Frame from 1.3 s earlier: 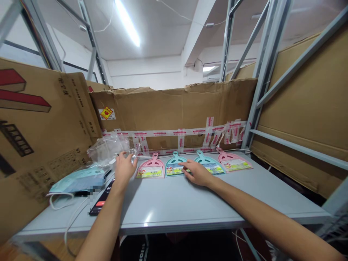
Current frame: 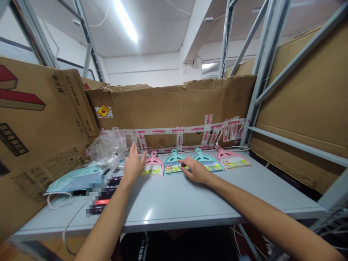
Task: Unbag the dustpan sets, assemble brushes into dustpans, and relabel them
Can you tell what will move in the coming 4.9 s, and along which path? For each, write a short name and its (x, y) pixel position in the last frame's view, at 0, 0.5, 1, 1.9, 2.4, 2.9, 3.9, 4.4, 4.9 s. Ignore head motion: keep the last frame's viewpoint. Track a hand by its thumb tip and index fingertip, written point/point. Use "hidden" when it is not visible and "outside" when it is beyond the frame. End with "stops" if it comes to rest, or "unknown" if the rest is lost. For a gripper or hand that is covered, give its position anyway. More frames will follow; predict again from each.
teal dustpan and brush set: (207, 162) (207, 162) (207, 162) (207, 162) (207, 162) (207, 162) (205, 163) (207, 161) (203, 173)
clear plastic bag: (134, 142) (170, 142) (180, 152) (167, 159) (165, 161) (165, 161) (167, 160) (166, 163) hidden
left hand: (146, 152)/(138, 144) (169, 169)/(174, 159) (165, 164)/(167, 165) (155, 151)/(158, 149) (148, 149)/(161, 149) (157, 156)/(159, 159) (156, 157)/(158, 158) (155, 160)/(156, 161) unknown
right hand: (182, 168)/(176, 162) (191, 151)/(185, 145) (189, 152)/(192, 143) (185, 168)/(181, 174) (184, 170)/(182, 175) (182, 170)/(183, 174) (212, 156)/(209, 155) (211, 150)/(209, 150) (199, 157)/(199, 158)

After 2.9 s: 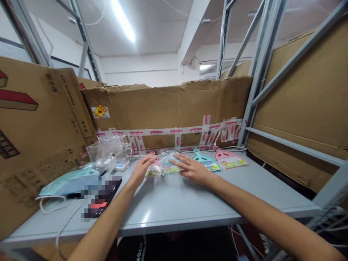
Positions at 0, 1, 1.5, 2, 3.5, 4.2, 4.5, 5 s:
teal dustpan and brush set: (206, 162) (204, 163) (205, 161) (202, 173) (189, 184) (185, 178) (188, 178) (183, 163)
clear plastic bag: (164, 162) (166, 161) (164, 164) hidden (165, 177) (167, 170) (168, 172) (165, 163)
right hand: (180, 171)/(181, 175) (210, 156)/(207, 155) (209, 150)/(207, 150) (198, 157)/(197, 158) (189, 152)/(191, 163) (193, 149)/(195, 163) (194, 148)/(193, 161) (196, 146)/(187, 166)

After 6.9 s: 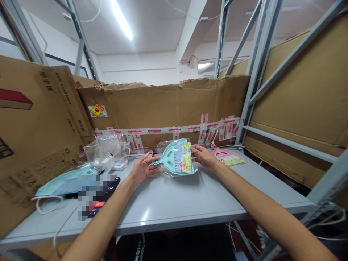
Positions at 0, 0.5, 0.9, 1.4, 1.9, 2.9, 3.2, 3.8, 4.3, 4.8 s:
teal dustpan and brush set: (177, 158) (179, 160) (180, 164) (180, 167) (177, 160) (176, 157) (175, 156) (174, 157) (174, 163) (179, 174)
clear plastic bag: (176, 159) (178, 161) (179, 165) (179, 167) (176, 161) (176, 158) (179, 156) (179, 156) (177, 164) (179, 175)
left hand: (150, 154)/(158, 158) (151, 154)/(160, 159) (152, 155)/(160, 160) (153, 155)/(160, 162) (150, 154)/(157, 158) (149, 153)/(157, 157) (148, 153)/(156, 156) (148, 152)/(157, 157) (152, 156)/(155, 158) (162, 165)/(162, 161)
right hand: (190, 149)/(190, 150) (190, 147)/(192, 149) (193, 147)/(186, 148) (191, 150)/(184, 151) (189, 151)/(185, 149) (189, 149)/(185, 154) (191, 147)/(189, 154) (186, 156)/(184, 156) (194, 142)/(186, 150) (193, 141)/(183, 156)

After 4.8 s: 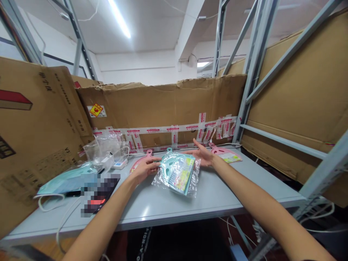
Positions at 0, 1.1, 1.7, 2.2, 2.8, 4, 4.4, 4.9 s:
teal dustpan and brush set: (178, 173) (202, 157) (196, 157) stops
pink dustpan and brush set: (226, 154) (226, 154) (226, 154) (226, 154) (226, 154) (222, 156) (216, 152) (196, 166)
clear plastic bag: (178, 173) (203, 157) (200, 159) stops
clear plastic bag: (101, 149) (101, 149) (101, 149) (101, 149) (101, 149) (152, 140) (157, 147) (161, 150)
left hand: (161, 164)/(161, 160) (157, 157)/(158, 157) (157, 159)/(158, 158) (131, 151)/(129, 149) (124, 152)/(126, 150) (145, 150)/(141, 152) (151, 154)/(145, 153) (160, 160)/(153, 152)
right hand: (191, 140)/(181, 155) (204, 156)/(210, 155) (224, 146)/(225, 146) (227, 151)/(227, 151) (228, 151)/(227, 151) (230, 147)/(229, 148) (224, 144)/(222, 145) (196, 156)/(195, 157)

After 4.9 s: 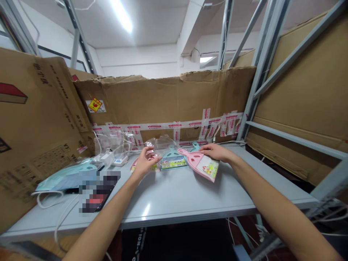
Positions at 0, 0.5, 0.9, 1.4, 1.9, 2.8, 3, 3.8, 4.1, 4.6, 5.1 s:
pink dustpan and brush set: (203, 165) (191, 167) (188, 164) (187, 167) (186, 174) (179, 153) (179, 154) (176, 157) (178, 155) stops
clear plastic bag: (162, 147) (164, 145) (166, 146) (162, 152) (166, 172) (161, 161) (165, 162) (166, 161) (171, 157) (173, 157) (180, 155)
left hand: (161, 157)/(153, 149) (169, 165)/(160, 151) (173, 167)/(164, 144) (147, 145)/(151, 145) (166, 159)/(169, 156) (159, 154)/(162, 150) (156, 152)/(160, 151) (152, 148)/(161, 149) (158, 153)/(161, 150) (158, 157)/(156, 145) (158, 156)/(155, 147)
right hand: (199, 154)/(198, 155) (190, 154)/(190, 155) (190, 148)/(189, 150) (189, 149)/(188, 151) (184, 155)/(182, 156) (188, 147)/(186, 149) (187, 149)/(185, 150) (184, 152)/(180, 151) (187, 150)/(185, 149) (189, 147)/(187, 146) (191, 148)/(193, 143)

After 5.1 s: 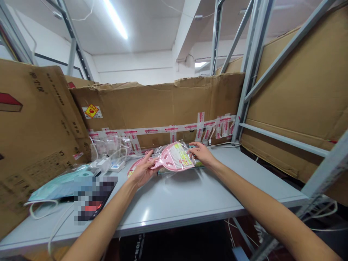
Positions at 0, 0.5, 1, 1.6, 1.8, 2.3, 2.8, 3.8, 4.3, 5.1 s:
pink dustpan and brush set: (176, 157) (173, 155) (175, 153) (172, 150) (177, 154) (173, 150) (172, 150) (174, 156) (175, 154) (179, 178)
clear plastic bag: (176, 158) (173, 155) (175, 153) (172, 147) (175, 152) (172, 148) (172, 151) (174, 157) (176, 155) (181, 179)
left hand: (155, 160)/(152, 151) (154, 159)/(150, 148) (158, 160)/(154, 152) (157, 158)/(152, 150) (159, 160)/(154, 149) (155, 156)/(151, 149) (159, 157)/(159, 155) (161, 162)/(163, 159) (160, 161)/(164, 158) (163, 167)/(165, 161)
right hand: (187, 151)/(189, 146) (183, 153)/(186, 156) (187, 146)/(189, 151) (186, 147)/(184, 143) (188, 145)/(184, 143) (186, 148)/(185, 139) (183, 152)/(182, 146) (183, 151)/(183, 153) (186, 147)/(185, 150) (185, 149)/(183, 160)

